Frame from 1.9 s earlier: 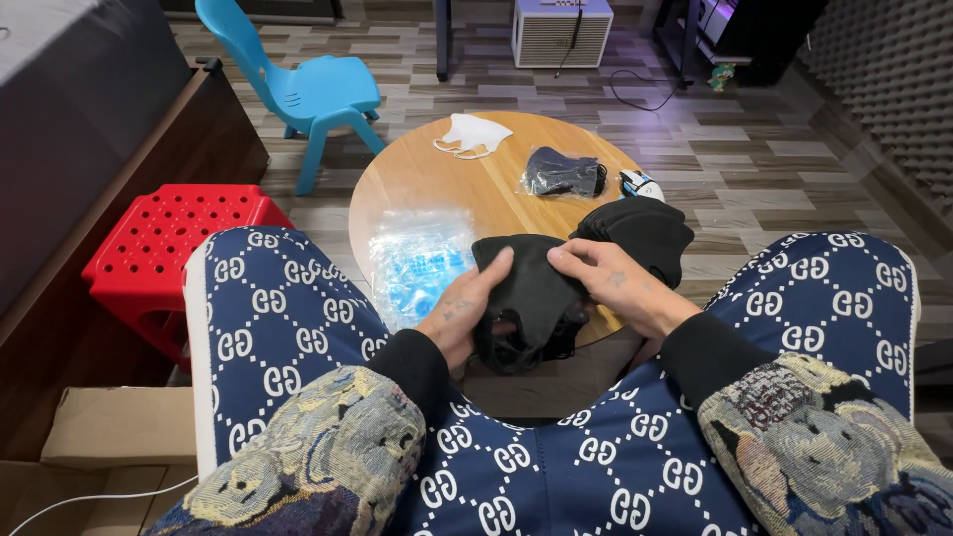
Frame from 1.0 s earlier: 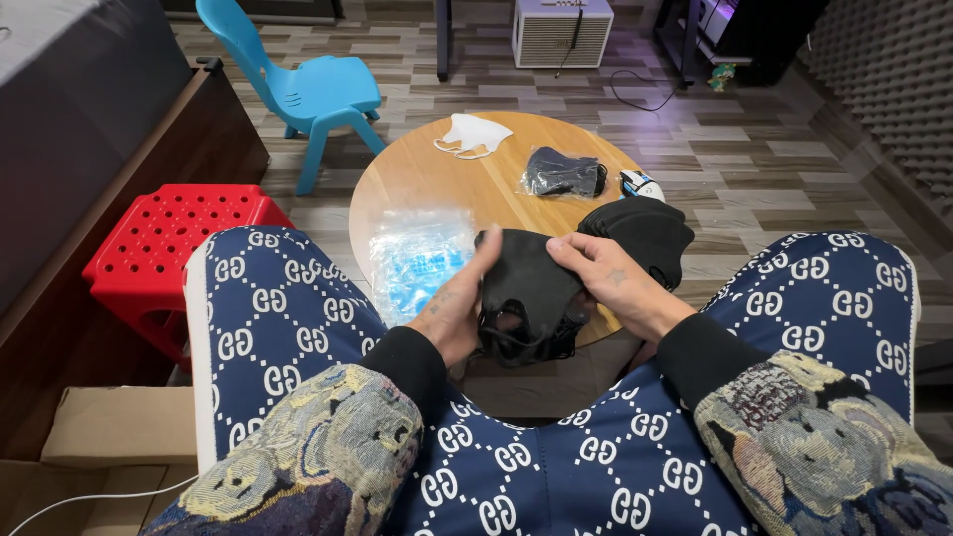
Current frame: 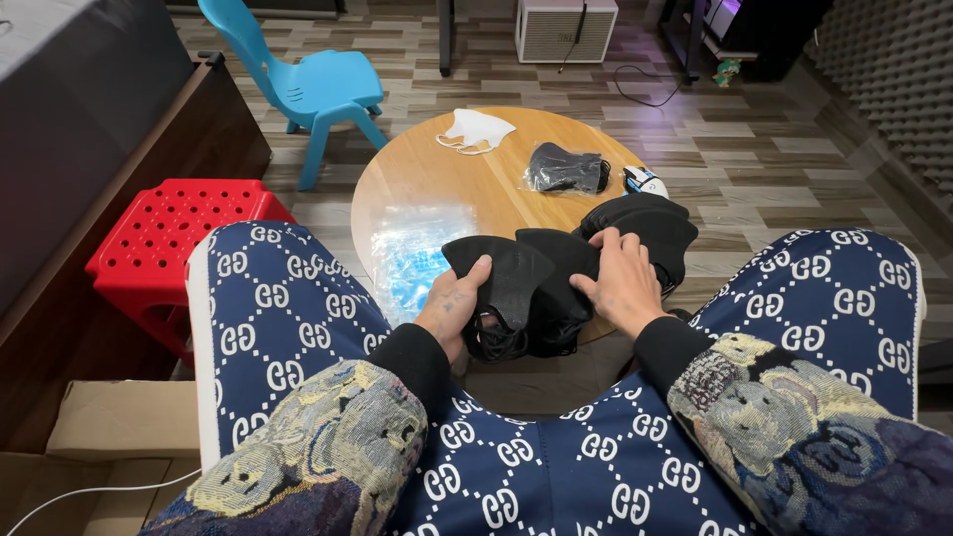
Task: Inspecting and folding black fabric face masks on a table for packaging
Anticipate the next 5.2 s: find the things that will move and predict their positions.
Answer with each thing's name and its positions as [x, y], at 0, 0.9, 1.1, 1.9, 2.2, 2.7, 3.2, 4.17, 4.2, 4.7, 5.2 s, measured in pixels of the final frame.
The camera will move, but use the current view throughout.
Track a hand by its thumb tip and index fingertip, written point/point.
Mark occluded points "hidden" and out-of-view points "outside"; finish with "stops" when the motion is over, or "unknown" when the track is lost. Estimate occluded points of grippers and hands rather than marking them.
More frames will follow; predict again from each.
stack of black fabric face masks: [499, 277] [489, 267] [503, 275] [529, 282] [533, 283] [537, 280] [539, 277] [486, 274] [485, 274] [483, 264] [501, 273]
black fabric face mask: [557, 265] [581, 270] [528, 275] hidden hidden hidden hidden hidden hidden hidden hidden
black fabric face mask: hidden hidden hidden hidden hidden hidden hidden [554, 264] [554, 264] [584, 252] [523, 275]
left hand: [499, 250]/[488, 266] [490, 240]/[481, 259] [515, 250]/[504, 260] [523, 232]/[518, 259] [517, 230]/[516, 243] [490, 225]/[508, 220] [523, 253]/[516, 252] [484, 261]/[475, 268] [483, 261]/[475, 268] [478, 249]/[470, 258] [516, 256]/[505, 258]
right hand: [575, 283]/[597, 247] [600, 237]/[596, 231] [557, 251]/[556, 245] [554, 253]/[566, 251] [553, 251]/[548, 268] [554, 241]/[553, 272] [563, 230]/[561, 247] [569, 284]/[590, 247] [570, 285]/[591, 248] [621, 229]/[620, 215] [556, 253]/[559, 245]

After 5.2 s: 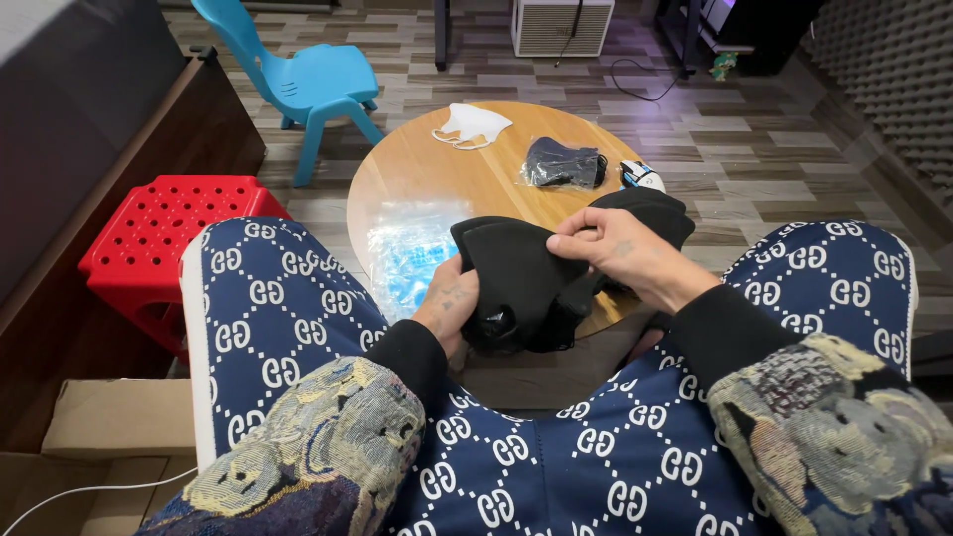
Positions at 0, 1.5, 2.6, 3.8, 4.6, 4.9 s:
stack of black fabric face masks: [499, 268] [534, 276] [534, 277] [563, 256] [562, 254] [556, 253]
clear plastic bag: [415, 253] [415, 253] [415, 253] [415, 253] [437, 258] [432, 259]
left hand: [514, 250]/[502, 253] [485, 221]/[502, 216] [514, 249]/[506, 247] [433, 271]/[387, 276] [439, 265]/[412, 258] [435, 249]/[421, 246]
right hand: [555, 247]/[557, 239] [551, 240]/[550, 266] [548, 236]/[552, 246] [570, 244]/[571, 251] [562, 243]/[583, 243] [560, 251]/[575, 246]

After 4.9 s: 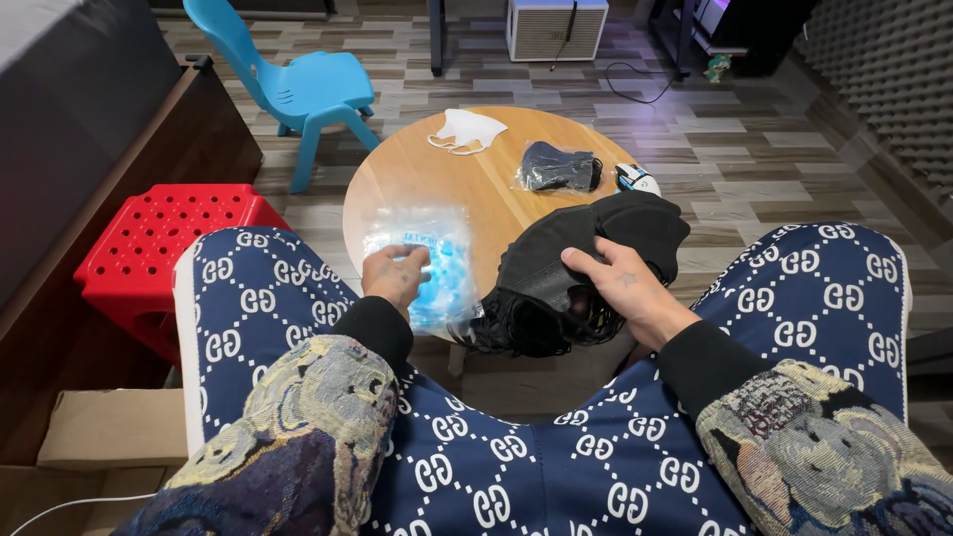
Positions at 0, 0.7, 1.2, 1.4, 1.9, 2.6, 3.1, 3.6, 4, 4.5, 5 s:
stack of black fabric face masks: [551, 258] [578, 198] [563, 192] [559, 191] [542, 228] [524, 286] [532, 268] [529, 280] [485, 236] [507, 241] [517, 242]
clear plastic bag: [421, 268] [442, 266] [468, 268] [469, 269] [495, 295] [508, 298] [522, 269] [528, 280] [485, 233] [512, 242] [519, 242]
left hand: [431, 255]/[416, 251] [461, 222]/[453, 227] [486, 242]/[477, 243] [488, 247]/[477, 244] [515, 262]/[508, 250] [535, 247]/[526, 220] [512, 247]/[499, 240] [529, 255]/[514, 252] [471, 205]/[451, 209] [503, 213]/[482, 213] [508, 211]/[487, 210]
right hand: [554, 256]/[570, 250] [593, 197]/[592, 193] [581, 186]/[578, 173] [575, 187]/[573, 178] [542, 230]/[548, 229] [545, 266]/[529, 258] [550, 249]/[548, 248] [528, 256]/[530, 262] [617, 220]/[598, 228] [567, 210]/[562, 208] [587, 207]/[589, 205]

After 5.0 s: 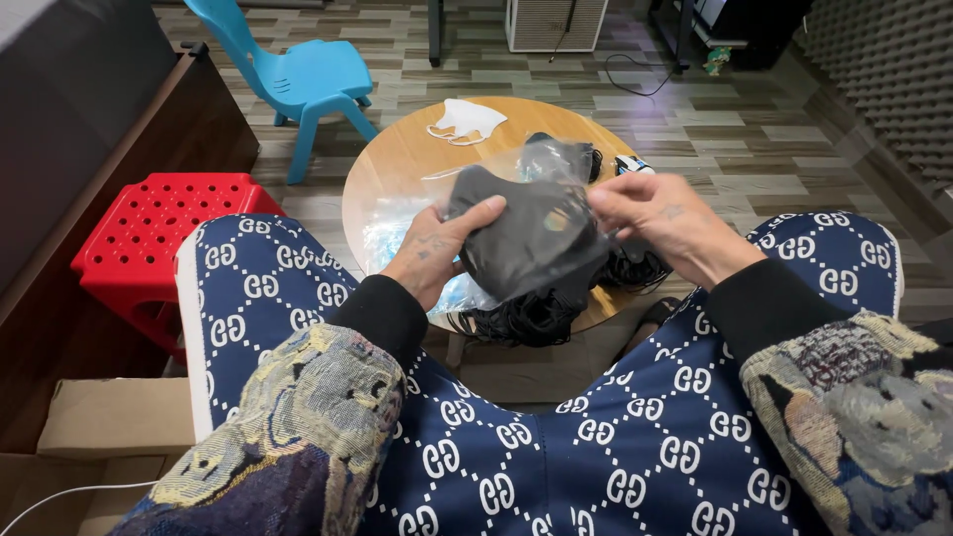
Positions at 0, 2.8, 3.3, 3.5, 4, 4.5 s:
left hand: [510, 203]/[489, 202] [468, 253]/[457, 251] [467, 258]/[454, 257] [461, 257]/[457, 259] [467, 271]/[457, 270] [473, 279]/[466, 277]

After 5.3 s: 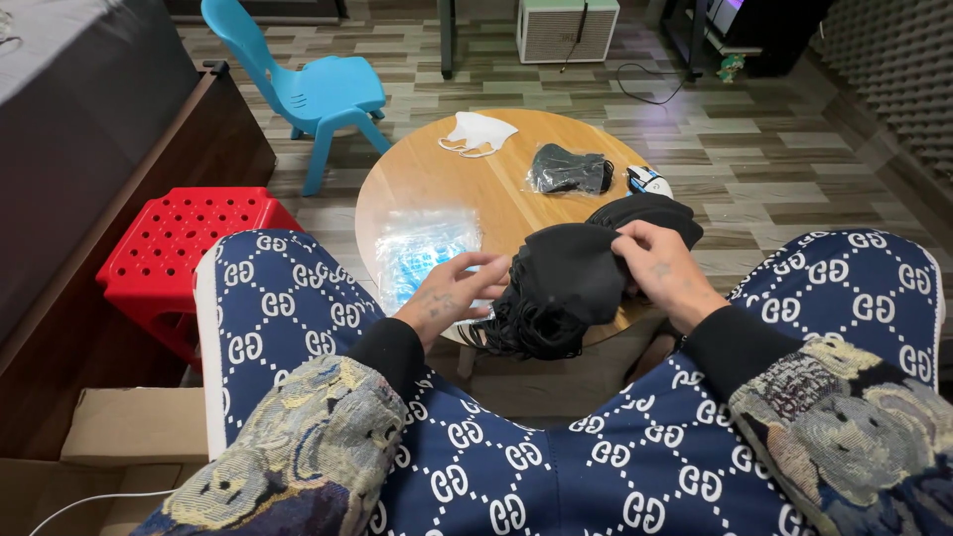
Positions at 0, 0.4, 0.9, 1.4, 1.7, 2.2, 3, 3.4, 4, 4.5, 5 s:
stack of black fabric face masks: [573, 271] [508, 275] [482, 284] [479, 286] [473, 279] [496, 283] [522, 293] [530, 290] [518, 290] [487, 287] [489, 288]
black fabric face mask: hidden hidden [562, 275] [559, 273] [571, 281] [520, 288] hidden hidden hidden hidden hidden
left hand: [514, 259]/[500, 263] [512, 242]/[507, 261] [480, 261]/[471, 274] [479, 262]/[469, 274] [469, 251]/[461, 268] [507, 246]/[508, 268] [510, 249]/[519, 273] [488, 237]/[502, 236] [519, 256]/[516, 273] [479, 259]/[475, 279] [483, 263]/[478, 279]
right hand: [612, 245]/[603, 247] [548, 252]/[544, 253] [582, 293]/[598, 252] [594, 265]/[600, 254] [605, 247]/[597, 250] [553, 273]/[556, 270] [548, 266]/[545, 267] [555, 260]/[543, 271] [542, 256]/[535, 264] [579, 291]/[590, 250] [588, 277]/[600, 252]

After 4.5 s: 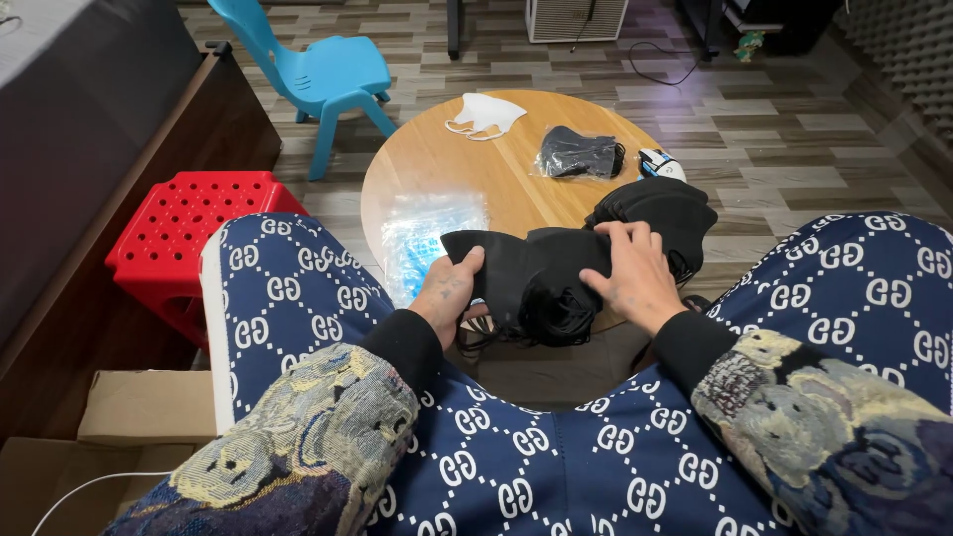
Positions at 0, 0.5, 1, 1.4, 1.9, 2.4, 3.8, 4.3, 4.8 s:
stack of black fabric face masks: [494, 271] [496, 272] [485, 264] [507, 274] [526, 279] [533, 278] [496, 272] stops
black fabric face mask: [566, 259] [568, 258] [579, 268] [529, 279] hidden hidden hidden hidden hidden
left hand: [487, 243]/[482, 263] [491, 246]/[485, 263] [475, 236]/[470, 257] [532, 246]/[526, 263] [495, 208]/[512, 249] [497, 221]/[510, 225] [493, 239]/[487, 258] stops
right hand: [588, 276]/[600, 234] [597, 262]/[610, 236] [602, 239]/[593, 230] [557, 258]/[558, 253] [553, 256]/[558, 251] [561, 245]/[553, 250] [593, 264]/[597, 238] [591, 279]/[613, 238] [612, 244]/[609, 230]

